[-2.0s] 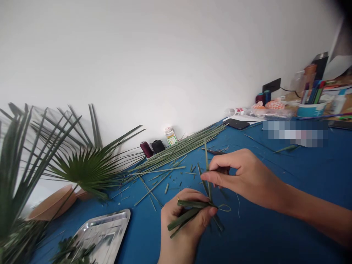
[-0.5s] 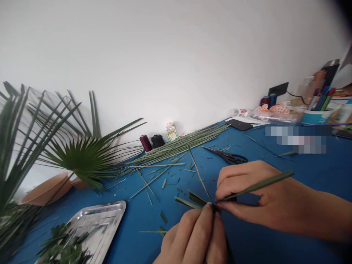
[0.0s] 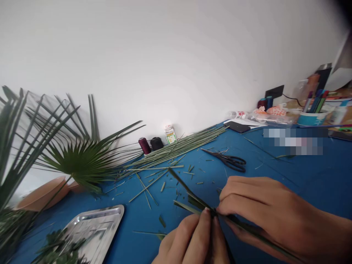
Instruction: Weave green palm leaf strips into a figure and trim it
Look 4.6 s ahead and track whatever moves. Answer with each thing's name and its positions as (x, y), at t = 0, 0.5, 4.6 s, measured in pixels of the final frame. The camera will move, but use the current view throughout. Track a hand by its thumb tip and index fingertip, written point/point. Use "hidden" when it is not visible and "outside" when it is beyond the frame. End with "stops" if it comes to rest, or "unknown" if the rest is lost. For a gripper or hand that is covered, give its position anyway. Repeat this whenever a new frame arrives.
woven green palm leaf figure: (213, 213) (218, 219) (220, 220)
right hand: (229, 217)/(223, 225) (245, 231)/(232, 241) (242, 231)/(239, 245)

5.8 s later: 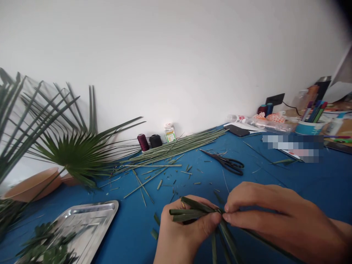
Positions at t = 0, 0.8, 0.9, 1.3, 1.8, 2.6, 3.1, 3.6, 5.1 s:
woven green palm leaf figure: (218, 212) (207, 207) (206, 206) (204, 204) (199, 206) (205, 221) (205, 216) (204, 217) (209, 208)
left hand: (222, 215)/(215, 211) (206, 201)/(203, 204) (206, 202)/(202, 204) (204, 200)/(202, 203) (205, 208)/(200, 208) (209, 219)/(211, 220) (204, 225)/(210, 227) (204, 224)/(206, 222) (211, 212)/(212, 212)
right hand: (235, 215)/(227, 221) (234, 223)/(214, 220) (236, 226)/(212, 220) (214, 202)/(210, 204) (212, 196)/(213, 207) (223, 214)/(213, 221) (219, 206)/(214, 213) (219, 215)/(216, 227) (223, 201)/(220, 212)

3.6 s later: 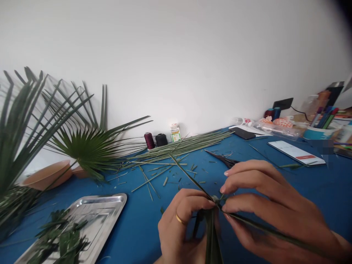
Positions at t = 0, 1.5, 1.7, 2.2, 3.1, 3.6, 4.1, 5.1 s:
left hand: (215, 212)/(218, 208) (220, 205)/(221, 205) (222, 203)/(221, 211) (220, 206)/(222, 207) (221, 213)/(228, 210) (226, 208)/(223, 205) (229, 215)/(227, 212) (218, 201)/(217, 201)
right hand: (229, 204)/(227, 213) (231, 194)/(228, 204) (234, 200)/(232, 209) (232, 201)/(228, 207) (253, 217)/(233, 222) (228, 192)/(225, 199) (235, 202)/(230, 207) (234, 201)/(227, 207)

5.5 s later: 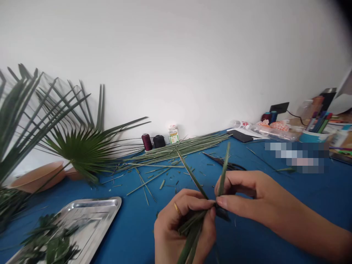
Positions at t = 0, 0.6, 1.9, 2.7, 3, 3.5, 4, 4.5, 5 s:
woven green palm leaf figure: (212, 206) (213, 206) (200, 196) (206, 199) (206, 195) (210, 196) (208, 195) (208, 195) (205, 198)
left hand: (213, 210)/(217, 212) (212, 209)/(220, 207) (202, 195)/(200, 197) (210, 197)/(203, 193) (210, 193)/(209, 192) (214, 194)/(208, 193) (209, 190)/(207, 190) (210, 193)/(203, 192) (207, 198)/(204, 194)
right hand: (216, 198)/(219, 209) (223, 204)/(222, 212) (208, 178)/(221, 196) (222, 194)/(213, 202) (215, 193)/(212, 204) (215, 197)/(218, 208) unknown

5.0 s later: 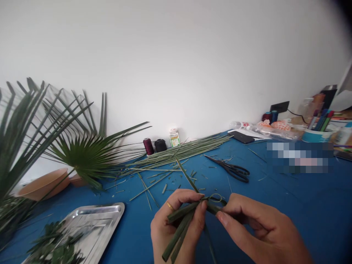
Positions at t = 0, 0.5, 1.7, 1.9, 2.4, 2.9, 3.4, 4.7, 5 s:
woven green palm leaf figure: (205, 202) (205, 201) (208, 202) (209, 204) (209, 202) (216, 206) (210, 199) (218, 214) (220, 213)
left hand: (207, 202)/(203, 199) (206, 204)/(204, 204) (205, 216)/(219, 209) (208, 218)/(222, 211) (206, 209)/(211, 209) (214, 208)/(209, 209) (207, 196)/(203, 200) (220, 218)/(212, 208) (230, 225)/(220, 207)
right hand: (217, 214)/(222, 233) (218, 211)/(239, 238) (220, 207)/(241, 233) (220, 207)/(239, 233) (226, 215)/(218, 207) (219, 205)/(221, 184) (221, 198)/(209, 193) (227, 207)/(213, 209) (224, 202)/(211, 202)

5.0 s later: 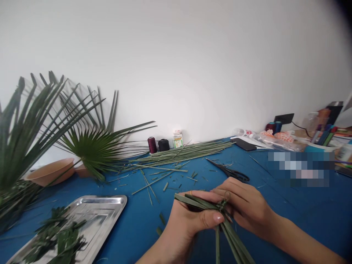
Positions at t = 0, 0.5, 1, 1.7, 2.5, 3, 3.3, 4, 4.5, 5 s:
woven green palm leaf figure: (220, 208) (223, 211) (217, 209) (220, 212) (221, 209) (220, 215) (223, 216) (209, 198) (218, 207) (216, 211)
left hand: (230, 214)/(221, 201) (232, 222)/(221, 190) (219, 216)/(220, 210) (211, 222)/(226, 223) (218, 215)/(223, 208) (221, 221)/(229, 214) (224, 227)/(233, 212) (213, 194)/(209, 188) (220, 214)/(221, 203) (219, 210)/(214, 206)
right hand: (223, 200)/(212, 199) (216, 194)/(206, 191) (240, 216)/(234, 204) (228, 206)/(226, 216) (232, 212)/(226, 208) (238, 216)/(226, 214) (235, 215)/(230, 219) (225, 199)/(220, 204) (232, 209)/(224, 215) (238, 210)/(230, 219)

